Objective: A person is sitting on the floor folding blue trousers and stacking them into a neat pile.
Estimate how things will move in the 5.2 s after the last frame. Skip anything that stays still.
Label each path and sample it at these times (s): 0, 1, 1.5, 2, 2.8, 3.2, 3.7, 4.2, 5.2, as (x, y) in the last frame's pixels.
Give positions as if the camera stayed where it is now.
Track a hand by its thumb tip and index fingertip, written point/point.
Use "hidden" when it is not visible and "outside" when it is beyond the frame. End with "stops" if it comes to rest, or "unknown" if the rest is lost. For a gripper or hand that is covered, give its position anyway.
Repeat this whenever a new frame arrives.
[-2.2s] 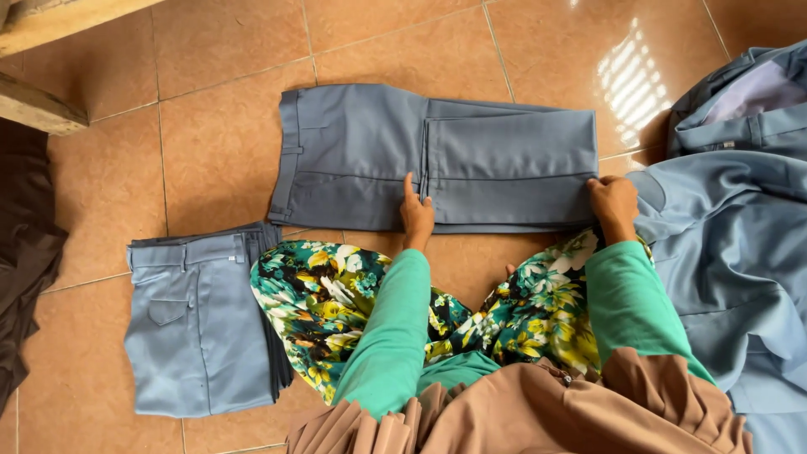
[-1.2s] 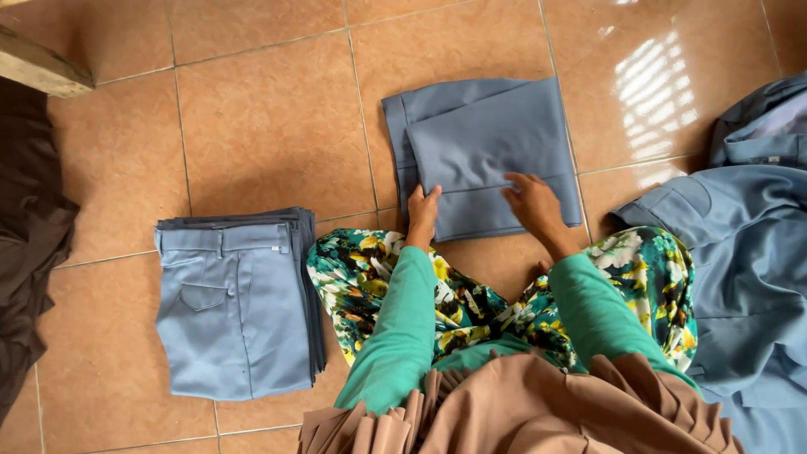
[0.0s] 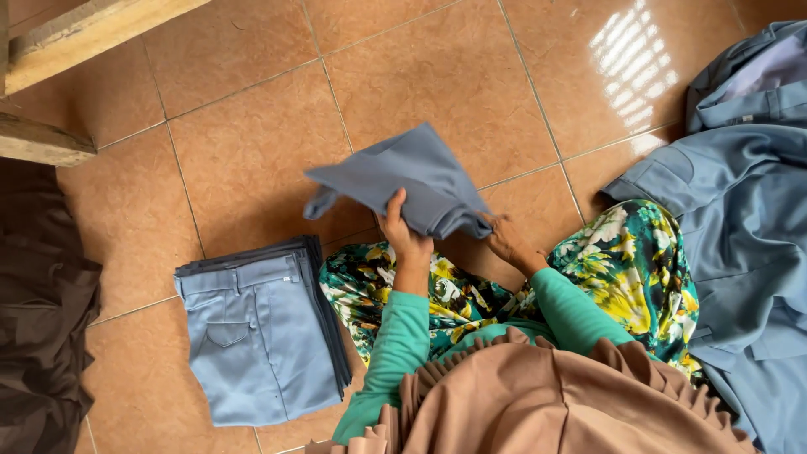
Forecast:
blue trousers: (403, 180) (468, 176) (480, 171) (489, 168) (321, 271) (204, 400) (390, 302) stops
left hand: (403, 186)/(385, 180) (405, 217)/(377, 212) (403, 225)/(380, 215) (466, 224)/(460, 222) (280, 312)/(275, 302) (270, 429)/(260, 433) (290, 358)/(254, 363) (369, 233)/(351, 223) (597, 229)/(618, 201)
right hand: (489, 231)/(473, 215) (521, 239)/(534, 219) (535, 227)/(548, 210) (516, 235)/(515, 231) (419, 135)/(416, 114) (294, 282)/(295, 244) (331, 251)/(322, 232) (393, 228)/(391, 202) (686, 249)/(687, 212)

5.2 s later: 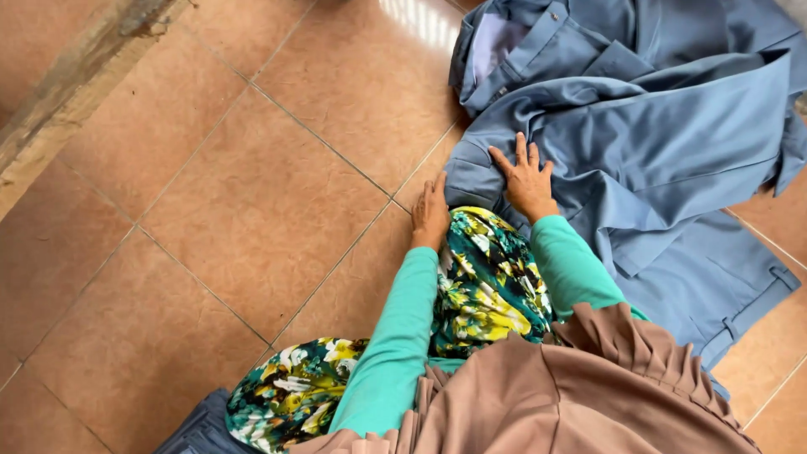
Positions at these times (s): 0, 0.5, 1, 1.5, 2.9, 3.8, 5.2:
blue trousers: (643, 145) (629, 125) (568, 114) (589, 110) (370, 232) (315, 261) (216, 362)
left hand: (443, 207)/(442, 174) (437, 156)/(437, 146) (385, 177)/(385, 157) (412, 190)/(407, 164) (258, 303)/(264, 313) (238, 346)/(274, 330) (216, 399)/(195, 423)
right hand: (514, 181)/(493, 153) (486, 61)/(486, 51) (449, 175)/(434, 127) (476, 100)/(478, 103) (366, 296)/(342, 286) (353, 299)/(339, 295) (366, 313)/(353, 311)

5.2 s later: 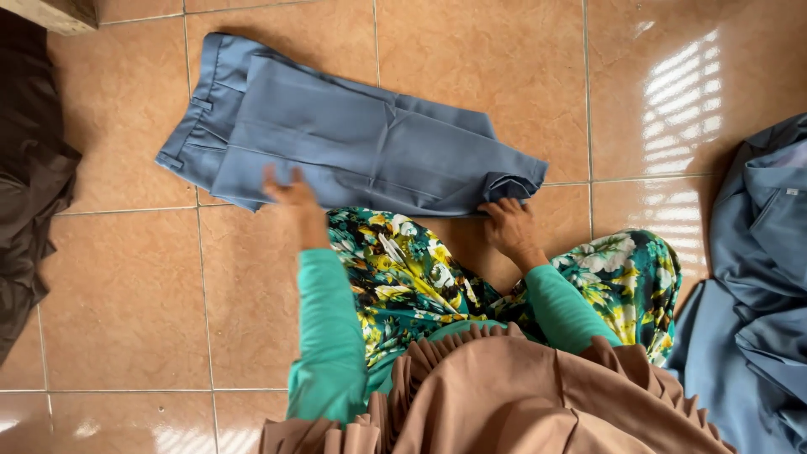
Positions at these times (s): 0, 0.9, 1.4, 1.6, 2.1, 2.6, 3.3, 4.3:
blue trousers: (353, 139) (354, 143) (346, 139) (339, 142) (342, 145) (340, 152) (354, 159) (361, 172)
left hand: (307, 167)/(279, 168) (416, 225)/(417, 193) (414, 222)/(417, 200) (405, 213)/(408, 200) (387, 173)/(396, 154) (422, 217)/(422, 190) (434, 229)/(436, 200) (396, 127)/(390, 124)
right hand: (490, 217)/(482, 206) (540, 180)/(563, 152) (496, 156)/(503, 110) (518, 155)/(514, 128) (574, 110)/(589, 113) (537, 177)/(552, 180) (575, 187)/(601, 166) (625, 156)/(639, 152)

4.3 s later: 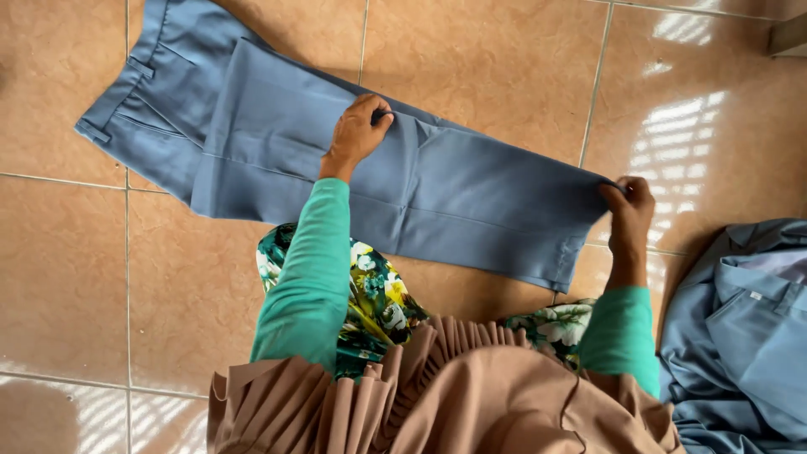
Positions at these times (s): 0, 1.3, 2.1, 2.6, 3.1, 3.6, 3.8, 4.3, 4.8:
blue trousers: (347, 158) (345, 159) (386, 174) (376, 167) (396, 171) (468, 160) (467, 165) (467, 155) (454, 168)
left hand: (391, 118)/(385, 114) (428, 213)/(417, 191) (452, 203)/(464, 201) (397, 209)/(385, 185) (416, 222)/(409, 190) (438, 180)/(451, 185) (385, 174)/(398, 175) (391, 185)/(369, 164) (411, 203)/(384, 205)
right hand: (602, 186)/(614, 185) (576, 232)/(588, 229) (523, 215)/(558, 177) (536, 232)/(566, 217) (581, 223)/(582, 218) (492, 196)/(511, 167) (457, 219)/(468, 196) (466, 251)/(481, 217) (463, 254)/(483, 207)

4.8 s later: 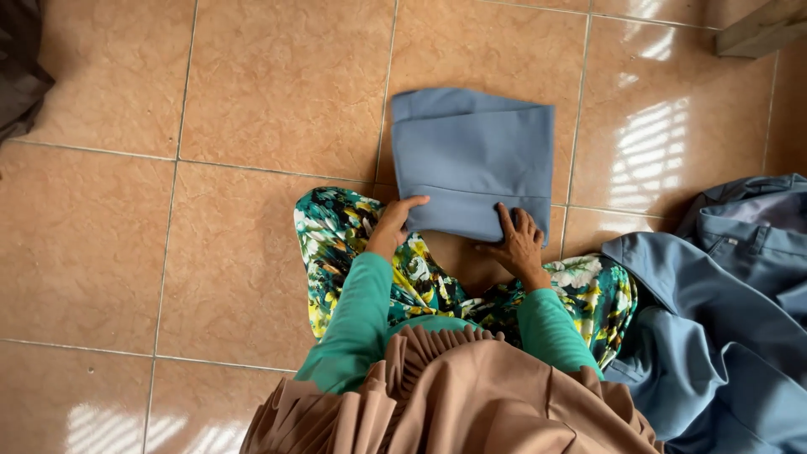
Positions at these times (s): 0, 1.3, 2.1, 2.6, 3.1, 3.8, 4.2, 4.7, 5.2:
blue trousers: (473, 164) (495, 143) (490, 160) (434, 174) (186, 200) (230, 211) stops
left hand: (431, 197)/(405, 200) (471, 208)/(456, 209) (466, 223)/(449, 220) (407, 201)/(399, 195) (180, 290)/(166, 271) (271, 235)/(233, 223) (325, 182)/(292, 168) (399, 171)/(375, 149) (515, 201)/(506, 170)
right hand: (480, 247)/(501, 203) (508, 231)/(538, 210) (543, 205)/(548, 209) (521, 166)/(527, 166) (297, 138)/(306, 94) (326, 183)/(330, 158) (337, 185)/(341, 151) (409, 181)/(423, 151) (527, 201)/(554, 182)

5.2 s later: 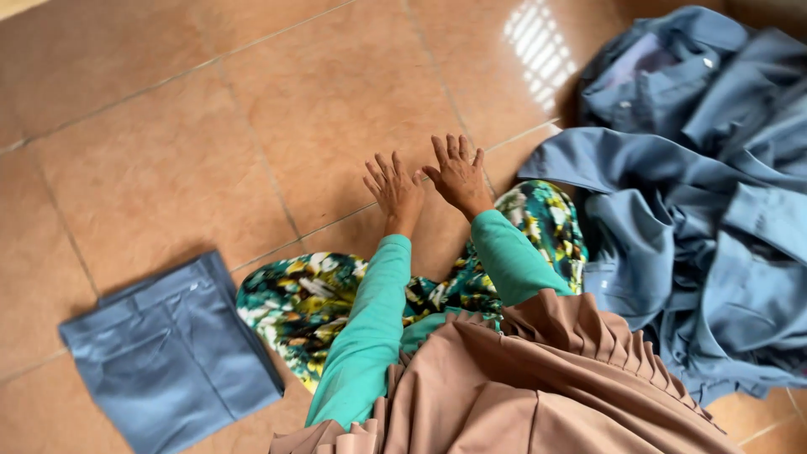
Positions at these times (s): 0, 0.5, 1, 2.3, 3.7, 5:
blue trousers: (668, 189) (668, 189) (676, 151) (597, 156) (424, 151) (350, 183)
left hand: (417, 174)/(392, 155) (522, 174)/(507, 150) (531, 158)/(520, 144) (445, 115)/(441, 120) (230, 139)/(181, 144) (326, 188)/(328, 199)
right hand: (423, 169)/(434, 138) (556, 143)/(548, 131) (581, 110)/(570, 111) (497, 138)/(492, 141) (447, 181)/(455, 177) (393, 219)/(393, 206)

